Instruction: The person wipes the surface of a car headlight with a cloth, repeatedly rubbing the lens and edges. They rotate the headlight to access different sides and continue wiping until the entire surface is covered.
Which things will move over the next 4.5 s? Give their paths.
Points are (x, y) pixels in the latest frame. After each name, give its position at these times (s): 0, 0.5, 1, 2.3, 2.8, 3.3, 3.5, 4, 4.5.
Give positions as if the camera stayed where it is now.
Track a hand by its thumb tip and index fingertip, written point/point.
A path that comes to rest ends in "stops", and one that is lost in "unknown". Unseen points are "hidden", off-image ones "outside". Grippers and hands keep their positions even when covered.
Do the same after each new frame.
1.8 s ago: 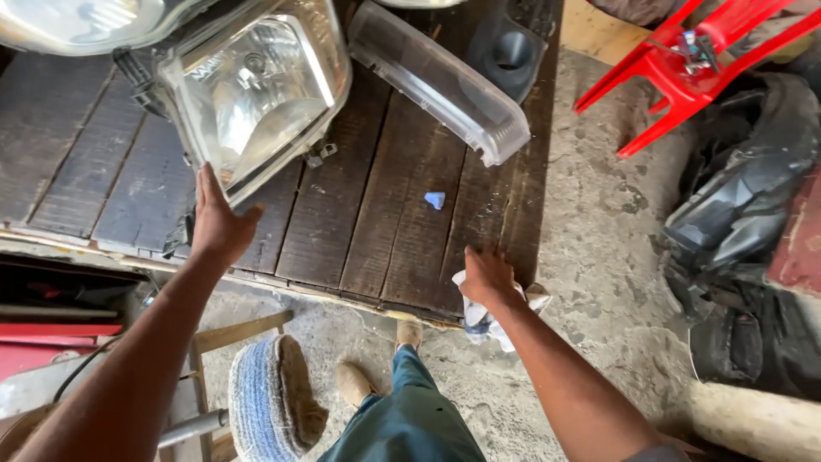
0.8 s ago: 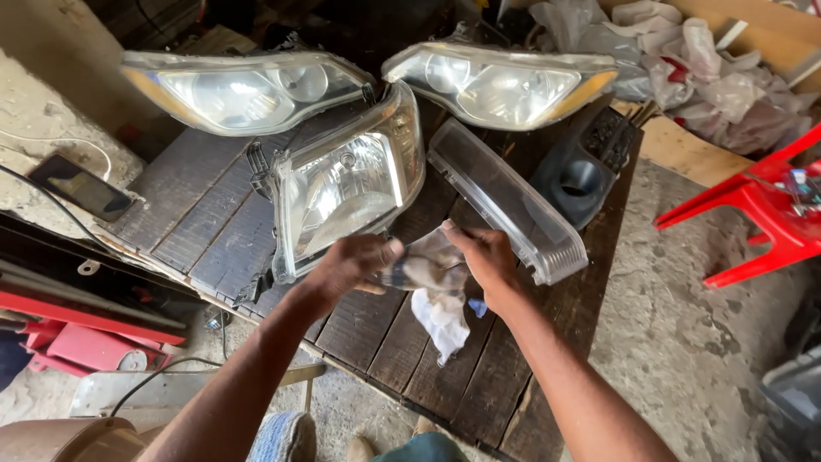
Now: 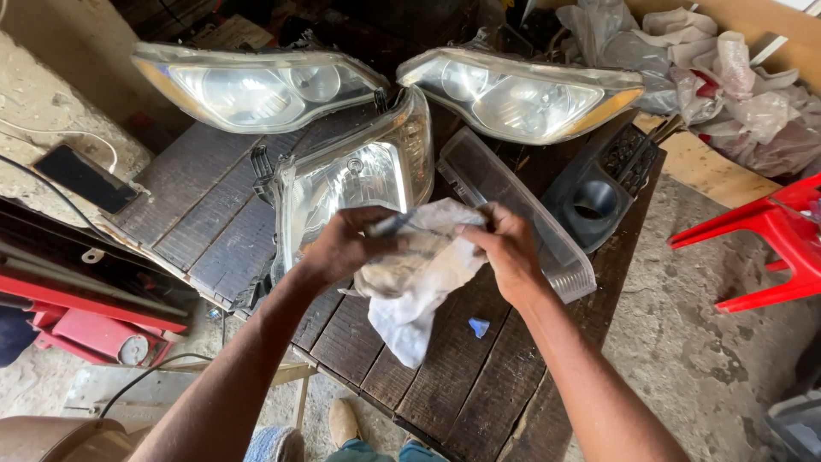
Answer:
squarish clear car headlight: (351, 186) (351, 186) (357, 196) (379, 211) (385, 215) (385, 207) (382, 208) (390, 215) (396, 217)
white cloth with blue stripes: (417, 272) (404, 272) (471, 236) (392, 147) (404, 144) (390, 153) (381, 155) (393, 149) (388, 156)
left hand: (411, 246)/(408, 226) (401, 238)/(412, 229) (278, 163)/(264, 169) (311, 179)/(315, 194) (317, 180)/(320, 197) (318, 171)/(324, 186) (317, 172)/(323, 184) (317, 175)/(322, 181) (322, 176)/(328, 188)
right hand: (454, 230)/(464, 221) (409, 279)/(414, 232) (446, 161)/(459, 138) (328, 176)/(315, 177) (345, 163)/(333, 166) (335, 204)/(328, 215) (340, 211)/(332, 219) (342, 194)/(338, 200) (331, 211)/(327, 218)

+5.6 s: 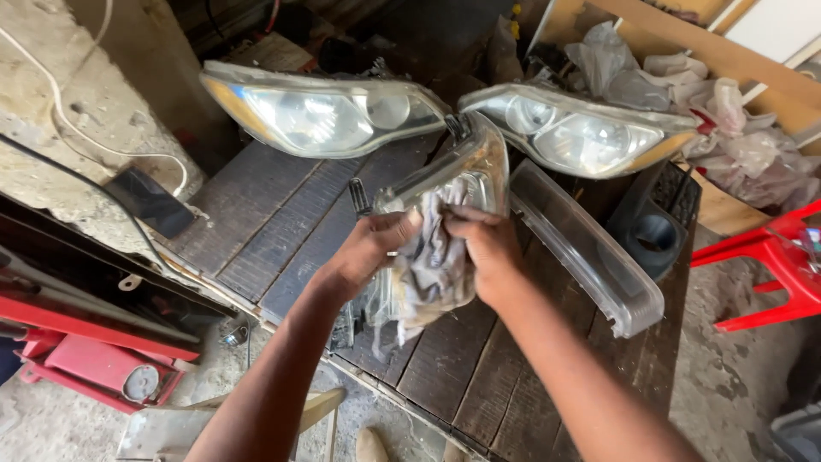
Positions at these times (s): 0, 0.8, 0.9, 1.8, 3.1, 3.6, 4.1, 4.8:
squarish clear car headlight: (434, 212) (434, 212) (434, 212) (455, 229) (453, 234) (453, 236) (450, 234) (453, 229)
white cloth with blue stripes: (430, 263) (400, 325) (397, 330) (388, 339) (412, 374) (422, 392) (427, 397) (405, 306)
left hand: (431, 218)/(435, 227) (435, 254)/(429, 274) (416, 257)/(413, 269) (400, 283)/(399, 294) (410, 277)/(403, 273) (416, 309)/(417, 297) (416, 332)/(426, 307) (391, 213)/(395, 207)
right hand: (435, 227)/(440, 209) (426, 254)/(414, 259) (418, 266)/(411, 270) (441, 283)/(430, 317) (450, 235)/(467, 199) (450, 239)/(467, 205) (452, 235)/(466, 195) (452, 226)/(468, 193)

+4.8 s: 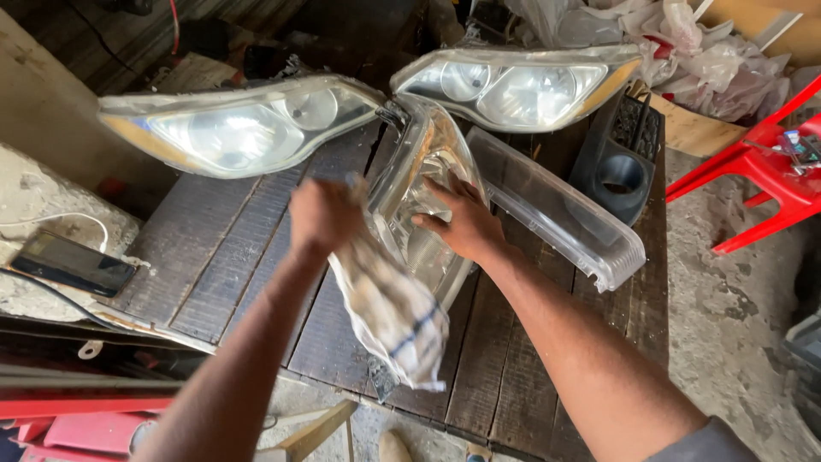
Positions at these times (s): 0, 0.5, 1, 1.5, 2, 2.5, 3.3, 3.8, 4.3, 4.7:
squarish clear car headlight: (421, 216) (425, 213) (431, 199) (451, 194) (449, 193) (446, 195) (438, 204) (426, 195) (416, 188) (409, 192)
white cloth with blue stripes: (389, 305) (380, 294) (386, 264) (413, 203) (380, 267) (391, 260) (377, 305) (372, 312) (368, 310) (387, 340)
left hand: (352, 215)/(356, 207) (385, 196)/(393, 182) (413, 152)/(416, 165) (440, 93)/(428, 93) (427, 151)/(426, 146) (435, 129)/(432, 134) (466, 270)/(410, 245) (364, 210)/(319, 200) (349, 203)/(309, 192) (349, 209)/(339, 196)
right hand: (414, 214)/(424, 177) (413, 212)/(423, 173) (418, 214)/(428, 170) (444, 222)/(445, 180) (434, 214)/(442, 170) (435, 204)/(441, 162) (432, 212)/(439, 169) (386, 277)/(372, 247) (395, 277)/(373, 243) (432, 332)/(410, 312)

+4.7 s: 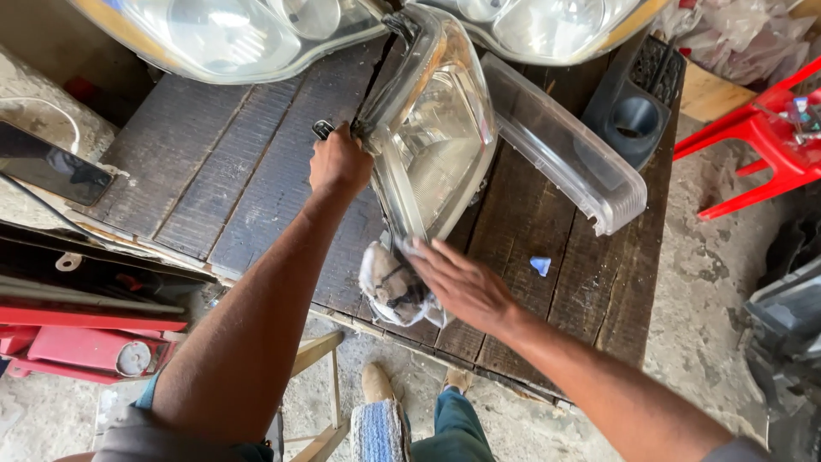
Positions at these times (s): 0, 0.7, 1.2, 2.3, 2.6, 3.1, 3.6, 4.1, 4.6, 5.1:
squarish clear car headlight: (428, 128) (426, 116) (425, 113) (427, 166) (433, 160) (425, 169) (432, 166) (393, 171) (412, 177) (374, 186)
white cloth with blue stripes: (395, 285) (379, 282) (386, 283) (451, 346) (452, 320) (424, 316) (465, 320) (496, 326) (494, 336) (508, 338)
left hand: (360, 144)/(347, 129) (356, 136)/(356, 133) (358, 138)/(359, 137) (399, 248)/(392, 275) (398, 225)/(395, 259) (394, 234)/(381, 251) (351, 139)/(342, 185) (306, 137)/(300, 169) (320, 166)/(323, 187) (270, 180)/(257, 200)
right hand: (442, 280)/(421, 258) (405, 220)/(390, 205) (399, 231)/(394, 233) (509, 295)/(503, 281) (524, 262)/(519, 245) (443, 275)/(446, 259) (505, 270)/(498, 273) (530, 265)/(544, 279) (525, 292)/(532, 297) (541, 289)/(549, 297)

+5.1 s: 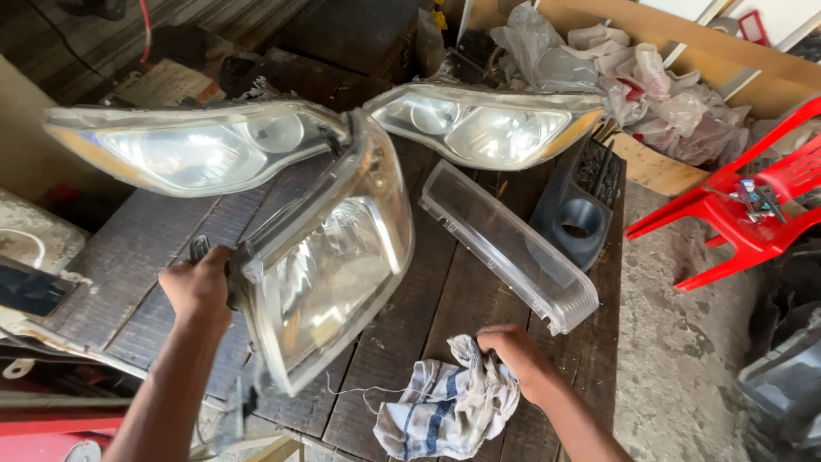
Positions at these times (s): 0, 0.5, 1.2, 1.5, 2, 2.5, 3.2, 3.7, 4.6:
squarish clear car headlight: (327, 257) (325, 299) (318, 295) (318, 293) (318, 299) (318, 303) (328, 303) (341, 284) (345, 263)
white cloth with blue stripes: (449, 404) (435, 355) (434, 279) (447, 258) (446, 255) (484, 271) (490, 290) (472, 329) (460, 345)
left hand: (229, 253)/(213, 271) (252, 220)/(244, 240) (262, 211)/(248, 223) (261, 209)/(248, 222) (266, 212)/(250, 222) (259, 213)/(247, 222) (267, 210)/(248, 224) (256, 218)/(238, 228) (243, 221)/(235, 228)
right hand: (481, 354)/(486, 361) (452, 296)/(436, 278) (368, 246)/(361, 236) (397, 241)/(374, 231) (372, 253)/(347, 245) (463, 231)/(443, 224) (497, 212)/(492, 223) (456, 278)/(442, 281) (428, 293)/(420, 300)

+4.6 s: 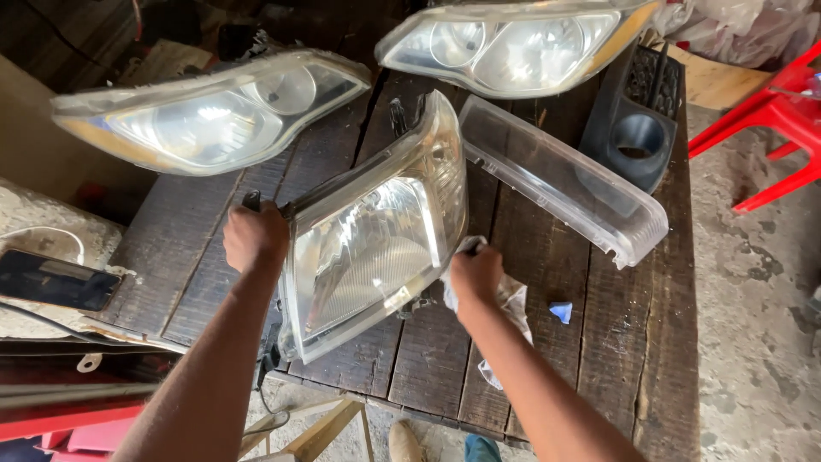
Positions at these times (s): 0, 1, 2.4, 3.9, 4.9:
squarish clear car headlight: (372, 237) (365, 231) (369, 225) stops
white cloth with blue stripes: (500, 305) (423, 331) (454, 305) (404, 342) (446, 319)
left hand: (263, 209)/(257, 217) (256, 205)/(252, 219) (262, 208)/(258, 218) (264, 207)/(265, 217) (268, 202)/(275, 218)
right hand: (461, 257)/(454, 265) (432, 291)/(419, 297) (468, 253)/(460, 254) (403, 282)/(406, 279) (495, 269)/(486, 279)

